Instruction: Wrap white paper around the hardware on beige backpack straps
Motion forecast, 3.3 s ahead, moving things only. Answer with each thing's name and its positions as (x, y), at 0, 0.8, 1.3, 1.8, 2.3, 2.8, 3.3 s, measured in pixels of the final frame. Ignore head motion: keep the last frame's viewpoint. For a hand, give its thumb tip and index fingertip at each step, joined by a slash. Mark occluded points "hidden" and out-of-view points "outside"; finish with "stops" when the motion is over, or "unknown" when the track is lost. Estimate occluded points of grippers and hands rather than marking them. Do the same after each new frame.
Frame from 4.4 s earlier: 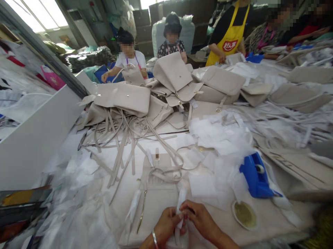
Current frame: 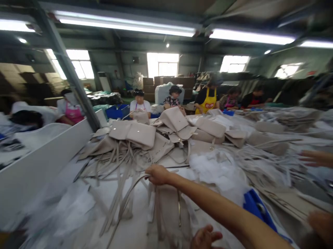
beige backpack with straps: (169, 211) (167, 225) (167, 209) (167, 206) (168, 208) (167, 205) (168, 205)
right hand: (149, 180)/(146, 180) (183, 205)/(180, 206) unknown

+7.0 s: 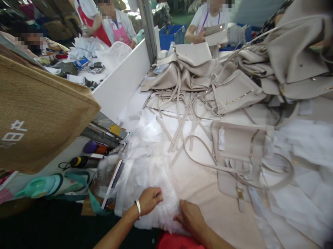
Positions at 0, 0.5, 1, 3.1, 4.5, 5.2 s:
small white wrapping paper: (166, 206) (185, 205) (184, 188) (190, 188) (194, 189) (196, 187)
left hand: (161, 198)/(160, 201) (183, 206)/(184, 206) (178, 187)/(179, 187) (188, 188)/(186, 189) (188, 190)/(189, 189) (189, 189)/(189, 187)
right hand: (178, 214)/(181, 208) (192, 208)/(188, 207) (192, 186)/(193, 191) (240, 212)/(242, 215) (227, 160)/(226, 161) (233, 181)/(238, 180)

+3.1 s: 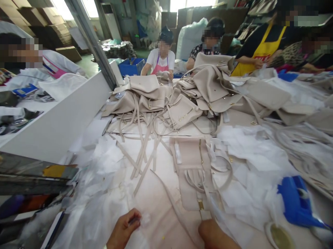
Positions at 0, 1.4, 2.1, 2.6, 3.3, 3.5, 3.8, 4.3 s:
small white wrapping paper: (144, 219) (153, 217) (151, 216) (147, 221) (145, 219) (145, 219) (148, 217) (147, 226)
left hand: (141, 220)/(140, 222) (147, 221)/(148, 219) (144, 221)/(144, 219) (143, 222)/(142, 221) (137, 224)/(139, 219) (137, 223)/(140, 218) (142, 222)/(147, 209) (142, 223)/(143, 221)
right hand: (197, 226)/(198, 230) (178, 175)/(178, 175) (188, 194)/(193, 191) (204, 186)/(203, 184) (163, 218)/(161, 220) (164, 218)/(161, 220) (159, 223)/(152, 212) (169, 225)/(166, 226)

